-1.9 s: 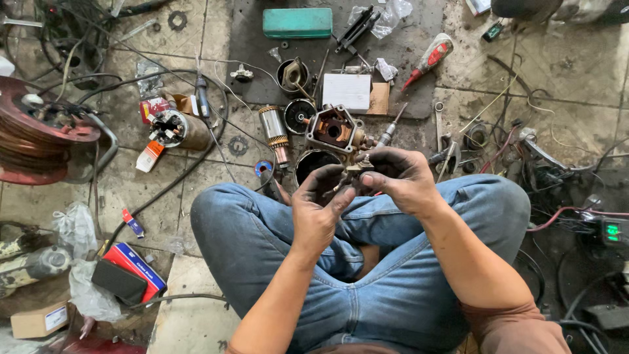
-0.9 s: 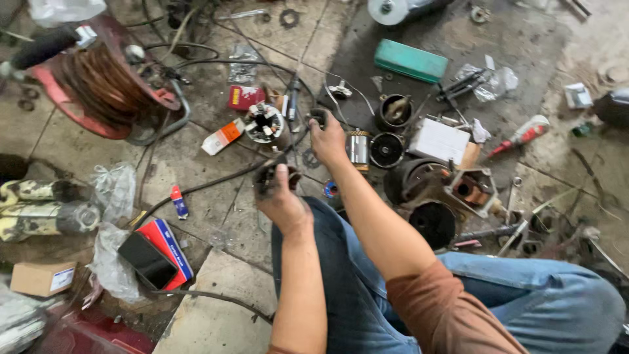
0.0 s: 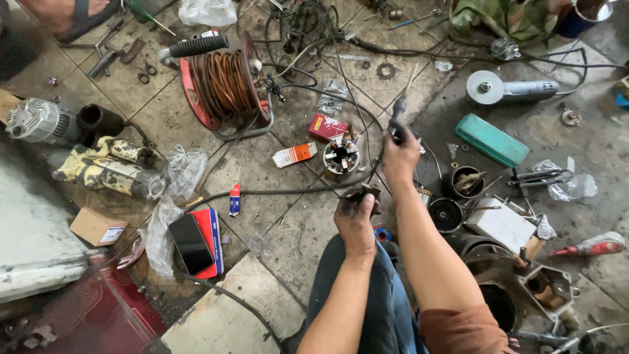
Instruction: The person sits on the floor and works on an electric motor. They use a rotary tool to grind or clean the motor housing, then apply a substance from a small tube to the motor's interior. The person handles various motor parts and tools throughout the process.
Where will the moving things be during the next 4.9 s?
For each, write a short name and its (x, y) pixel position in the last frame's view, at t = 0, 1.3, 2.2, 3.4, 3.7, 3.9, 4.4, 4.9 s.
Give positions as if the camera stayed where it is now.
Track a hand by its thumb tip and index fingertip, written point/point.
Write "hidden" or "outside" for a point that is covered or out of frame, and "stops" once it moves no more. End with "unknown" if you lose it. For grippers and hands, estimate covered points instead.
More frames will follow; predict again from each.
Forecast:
small black contact part with metal terminals: (360, 197) (463, 226) (430, 212) (416, 209) stops
corded soldering iron with dark handle: (398, 116) (599, 288) (543, 251) (524, 242) stops
left hand: (371, 195)/(363, 189) (477, 234)/(474, 219) (445, 220)/(441, 208) (431, 213)/(424, 208) (433, 214)/(430, 208) (429, 212)/(425, 205) (429, 212)/(424, 204) (427, 213)/(422, 209)
right hand: (383, 123)/(392, 111) (596, 306)/(621, 291) (552, 269)/(563, 249) (535, 262)/(544, 240) (533, 261)/(543, 239) stops

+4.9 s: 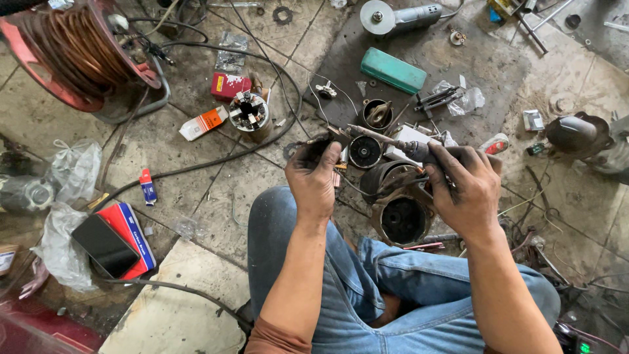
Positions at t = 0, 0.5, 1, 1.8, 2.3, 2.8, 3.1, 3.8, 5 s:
left hand: (336, 146)/(333, 144) (336, 145)/(333, 141) (335, 145)/(331, 141) (337, 146)/(333, 139) (334, 145)/(331, 142) (332, 146)/(329, 141) (330, 143)/(328, 142) (329, 143)/(326, 140) (314, 144)/(324, 130)

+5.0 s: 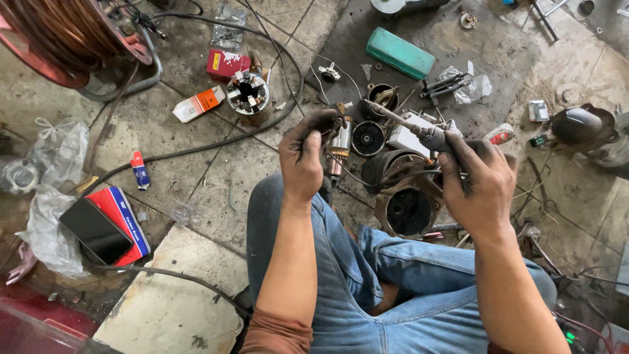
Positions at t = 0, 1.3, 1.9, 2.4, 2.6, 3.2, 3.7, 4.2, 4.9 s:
corded soldering iron with dark handle: (434, 139) (411, 143) (403, 146) (400, 148) (400, 147) (398, 149) (399, 147) (398, 146) (419, 151)
left hand: (318, 131)/(330, 116) (334, 131)/(322, 118) (333, 129)/(322, 119) (333, 130)/(322, 119) (333, 130)/(321, 119) (330, 129)/(320, 119) (330, 129)/(320, 119) (325, 132)/(316, 117) (327, 127)/(326, 118)
right hand: (443, 157)/(449, 135) (420, 161)/(424, 139) (412, 162)/(417, 141) (409, 163)/(413, 143) (409, 163)/(413, 144) (408, 166)/(412, 144) (408, 164)/(412, 143) (405, 161)/(410, 139) (431, 166)/(436, 145)

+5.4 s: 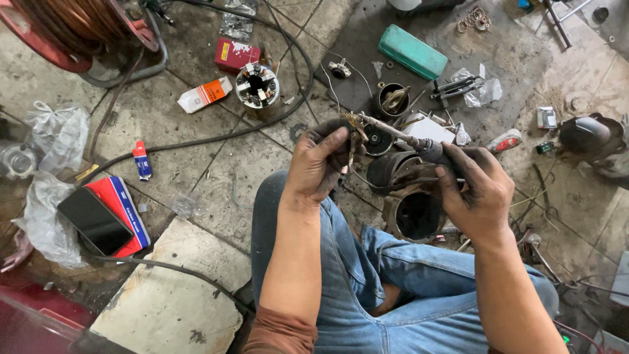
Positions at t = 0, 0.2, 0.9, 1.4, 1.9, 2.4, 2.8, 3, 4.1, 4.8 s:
small black contact part with metal terminals: (348, 133) (350, 134) (345, 133) (346, 121) (358, 129) stops
corded soldering iron with dark handle: (430, 150) (434, 150) (430, 133) (471, 144) (466, 187) (448, 186) (447, 180) (445, 181) (442, 180) (439, 179)
left hand: (343, 132)/(349, 124) (343, 134)/(352, 126) (335, 130)/(343, 125) (356, 127)/(349, 117) (369, 134)/(357, 117) (378, 143)/(369, 127) (381, 143)/(371, 127) (379, 142)/(370, 126) (375, 141)/(366, 127) (374, 140)/(365, 127)
right hand: (441, 165)/(447, 143) (443, 166)/(450, 143) (442, 148)/(447, 127) (481, 163)/(491, 147) (475, 202)/(488, 185) (454, 202)/(466, 181) (452, 197)/(464, 176) (451, 197)/(463, 178) (448, 195)/(459, 177) (445, 196)/(456, 176)

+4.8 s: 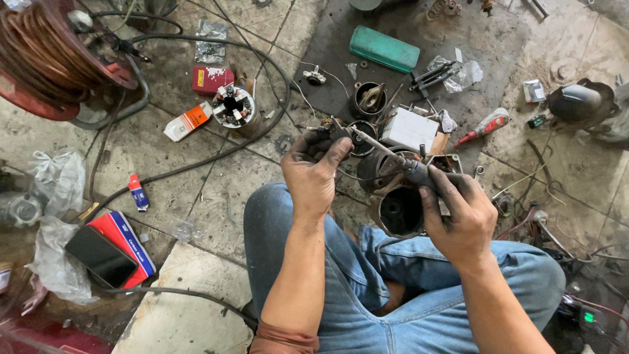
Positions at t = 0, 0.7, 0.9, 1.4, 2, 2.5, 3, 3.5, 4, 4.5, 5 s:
small black contact part with metal terminals: (330, 134) (322, 136) (321, 135) (325, 138) (294, 139) (307, 135) (310, 134) (282, 139) (269, 140) (260, 141) (286, 137)
corded soldering iron with dark handle: (417, 172) (408, 165) (407, 164) (411, 149) (422, 144) (398, 155) (399, 157) (498, 124) (613, 187) outside (495, 172)
left hand: (346, 143)/(336, 132) (333, 139)/(321, 130) (328, 138)/(323, 131) (317, 136)/(326, 136) (283, 136)/(293, 135) (310, 139)/(300, 127) (317, 139)/(309, 130) (294, 134)/(285, 127) (274, 131)/(263, 123) (261, 127)/(254, 120) (295, 133)/(289, 123)
right hand: (426, 188)/(432, 167) (418, 182)/(424, 161) (416, 180)/(422, 160) (419, 165)/(424, 143) (432, 160)/(438, 141) (410, 173)/(413, 149) (410, 174)/(416, 154) (505, 146)/(506, 131) (620, 208)/(594, 196) outside (483, 166)/(480, 172)

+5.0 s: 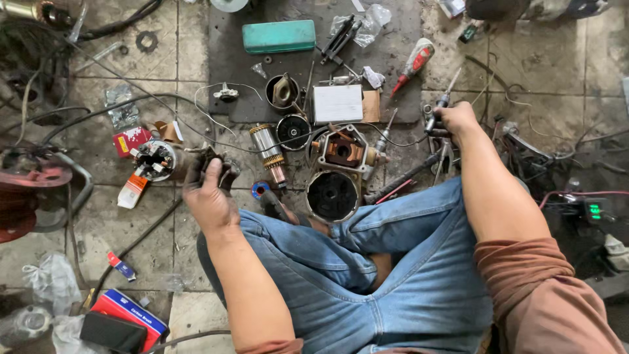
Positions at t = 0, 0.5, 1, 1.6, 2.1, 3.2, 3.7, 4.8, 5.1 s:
small black contact part with metal terminals: (210, 168) (255, 161) (326, 181) (383, 131) (381, 144) (390, 144) (376, 149) (382, 148) (386, 146)
left hand: (216, 161)/(208, 153) (273, 160)/(264, 148) (346, 188)/(329, 161) (373, 180)/(299, 147) (346, 188)/(309, 125) (337, 181)/(318, 124) (348, 188)/(313, 127) (350, 185)/(317, 126) (356, 188)/(316, 124)
right hand: (430, 104)/(430, 110) (426, 104)/(436, 113) (382, 177)/(383, 138) (384, 143)/(384, 122) (385, 155)/(382, 136) (390, 156)/(388, 136) (376, 161)/(377, 139) (380, 159)/(378, 140) (383, 158)/(380, 136)

